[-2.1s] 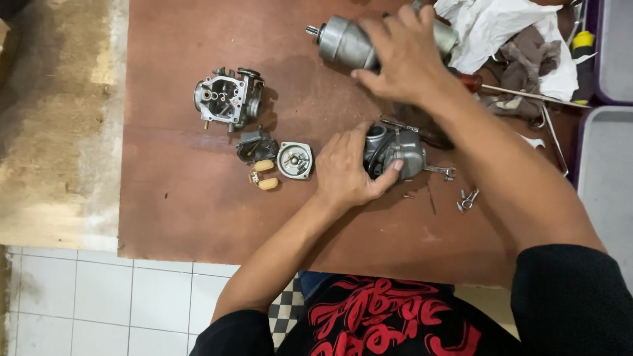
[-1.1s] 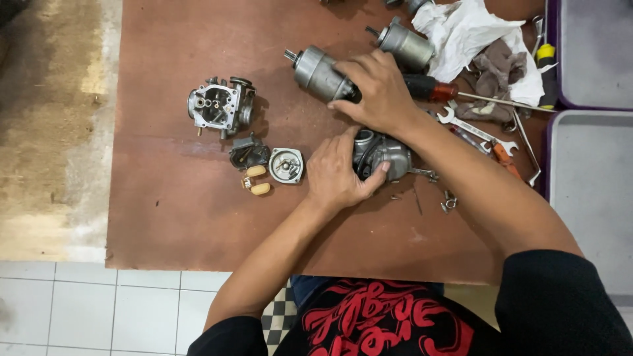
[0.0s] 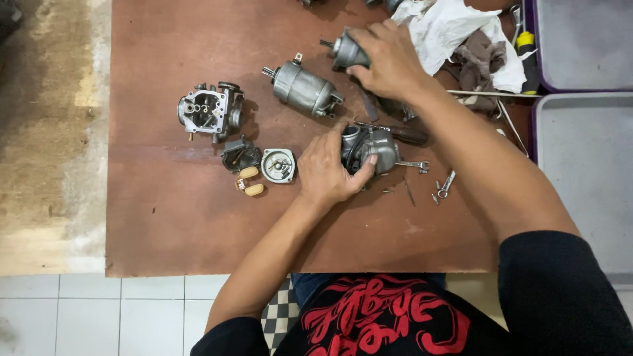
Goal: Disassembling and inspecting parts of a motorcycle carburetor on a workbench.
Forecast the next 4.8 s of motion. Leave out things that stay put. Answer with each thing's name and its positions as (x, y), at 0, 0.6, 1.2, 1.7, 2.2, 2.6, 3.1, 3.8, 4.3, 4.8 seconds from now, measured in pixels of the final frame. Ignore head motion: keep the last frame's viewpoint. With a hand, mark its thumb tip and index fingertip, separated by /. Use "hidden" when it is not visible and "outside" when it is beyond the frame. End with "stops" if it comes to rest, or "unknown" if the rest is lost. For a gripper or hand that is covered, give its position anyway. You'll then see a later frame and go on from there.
small silver starter motor: (354, 51) (377, 39) stops
assembled grey carburetor: (370, 149) (368, 149) (369, 146) (367, 145) (367, 142) (370, 137) (371, 137) (373, 135) (359, 119) (349, 103)
white tissue and brown rag bundle: (461, 42) (486, 43) (488, 55) (508, 66) (537, 83) (570, 102) stops
long screwdriver with red and black handle: (465, 93) (465, 93) (465, 93) (465, 93) (465, 93) (465, 93) (465, 93) (455, 65) (461, 77) (446, 76)
small screwdriver with translucent purple handle: (455, 128) (455, 128) (455, 128) (455, 128) (455, 128) (459, 115) (470, 106) hidden hidden hidden
left hand: (372, 154)/(344, 119) (370, 153)/(343, 120) (375, 157)/(348, 120) (371, 155)/(343, 120) (373, 151)/(345, 118) (372, 141)/(348, 115) (372, 137)/(351, 111) (366, 132)/(351, 107) (328, 105)/(334, 122) (312, 89)/(333, 96)
right hand: (353, 69)/(350, 28) (402, 36)/outside (490, 68)/(488, 39) unknown

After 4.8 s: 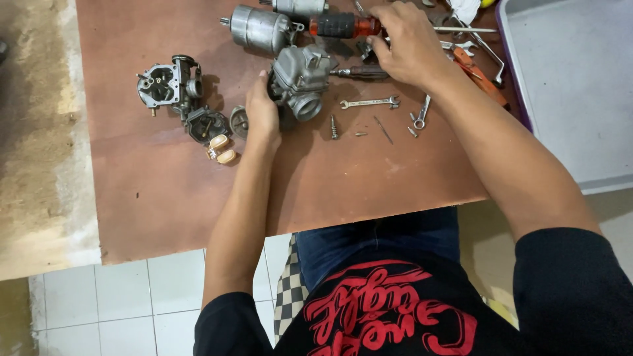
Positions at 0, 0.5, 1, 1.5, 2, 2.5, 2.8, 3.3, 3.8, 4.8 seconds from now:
assembled grey carburetor: (300, 81) (295, 79) (296, 78) (296, 78) (298, 78) (308, 81) (311, 84) (326, 84) stops
screwdriver with dark brown handle: (358, 72) (358, 72) (358, 72) (358, 71) (358, 72) (361, 70) (361, 68) (393, 38) (399, 39) (403, 43)
left hand: (260, 75)/(285, 79) (258, 75)/(278, 70) (259, 75)/(280, 72) (260, 74)/(280, 70) (260, 73)/(282, 71) (268, 75)/(292, 84) (269, 73)/(297, 78) (304, 72)/(302, 83) (315, 75)/(300, 79) (313, 73)/(295, 77)
right hand: (375, 37)/(373, 13) (377, 32)/(374, 8) (381, 30)/(374, 7) (370, 63)/(373, 40) (364, 64)/(365, 49) (374, 79)/(379, 62) (386, 69)/(380, 54) (406, 34)/(401, 23) (406, 24)/(406, 23) (422, 6)/(412, 20)

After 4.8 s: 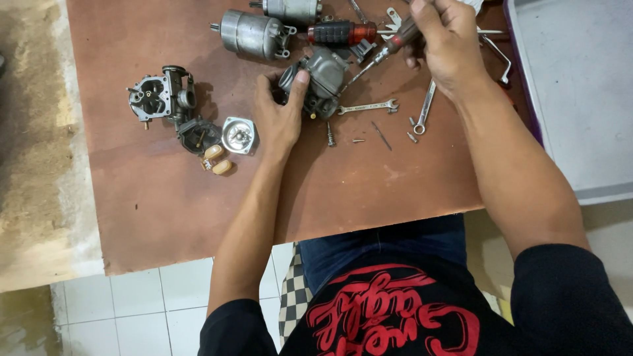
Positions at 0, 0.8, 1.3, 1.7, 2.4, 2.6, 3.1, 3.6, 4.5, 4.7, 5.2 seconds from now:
screwdriver with dark brown handle: (395, 44) (393, 42) (388, 55) (396, 80) (389, 82) (389, 83) (381, 89) (369, 90) (357, 87) (357, 88) (375, 89)
left hand: (305, 77)/(288, 80) (281, 79)/(286, 89) (284, 70)/(291, 90) (283, 67)/(290, 87) stops
right hand: (416, 1)/(407, 16) (402, 9)/(397, 18) (401, 33)/(395, 22) (401, 90)/(396, 75) (385, 94)/(384, 85) (386, 95)/(381, 84) (374, 91)/(378, 77) (369, 88)/(375, 74) (376, 74)/(377, 79) (364, 85)/(362, 76) (370, 90)/(363, 85)

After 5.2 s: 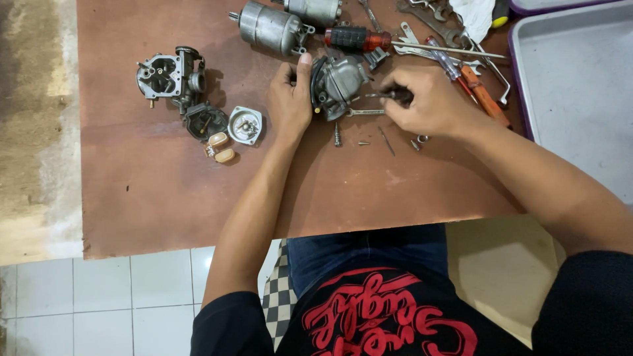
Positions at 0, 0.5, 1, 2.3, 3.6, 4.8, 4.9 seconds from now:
assembled grey carburetor: (338, 85) (340, 86) (339, 87) (341, 118) (329, 108) stops
screwdriver with dark brown handle: (396, 95) (385, 95) (392, 77) (409, 92) (387, 108) (393, 94) (393, 93)
left hand: (306, 59)/(308, 83) (306, 63)/(311, 79) (302, 65)/(307, 90) (319, 99)/(315, 102) (341, 137)/(324, 70) (345, 137)/(330, 72) (346, 137)/(332, 74)
right hand: (388, 97)/(382, 91) (366, 101)/(367, 97) (387, 82)/(390, 82) (398, 106)/(392, 97) (379, 118)/(366, 104) (383, 107)/(372, 94) (383, 105)/(372, 94)

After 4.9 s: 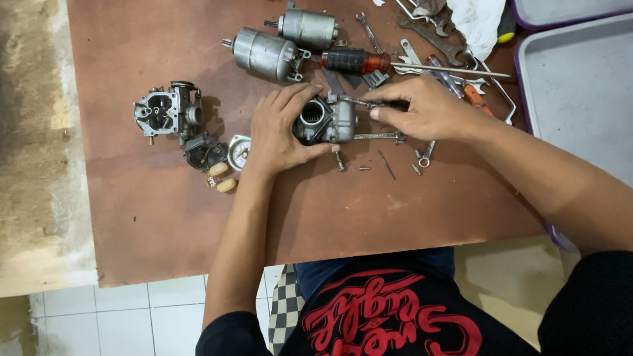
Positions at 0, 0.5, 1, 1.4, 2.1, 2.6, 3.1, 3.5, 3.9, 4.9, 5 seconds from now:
screwdriver with dark brown handle: (388, 105) (388, 106) (370, 106) (368, 103) (392, 100) (434, 103) (393, 102) (388, 98) (387, 100) (364, 99) (363, 98)
right hand: (378, 115)/(366, 102) (376, 113)/(367, 113) (376, 113)/(378, 102) (373, 107)/(377, 99) (390, 99)/(392, 92) (347, 100)/(345, 96) (396, 101)/(396, 90) (384, 98)/(380, 90) (382, 100)/(376, 94) (372, 94)/(373, 94) (372, 91)/(375, 95)

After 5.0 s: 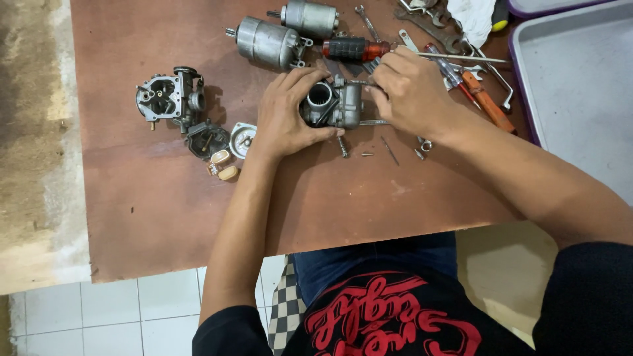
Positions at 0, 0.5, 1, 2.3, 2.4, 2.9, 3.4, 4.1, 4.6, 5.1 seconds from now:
right hand: (375, 80)/(378, 84) (367, 77)/(369, 79) (368, 83)/(365, 75) (357, 82)/(354, 75) (358, 82)/(355, 76) (360, 84)/(357, 76) (358, 83)/(357, 75) (360, 83)/(358, 74) (361, 81)/(358, 74) (372, 76)/(358, 75)

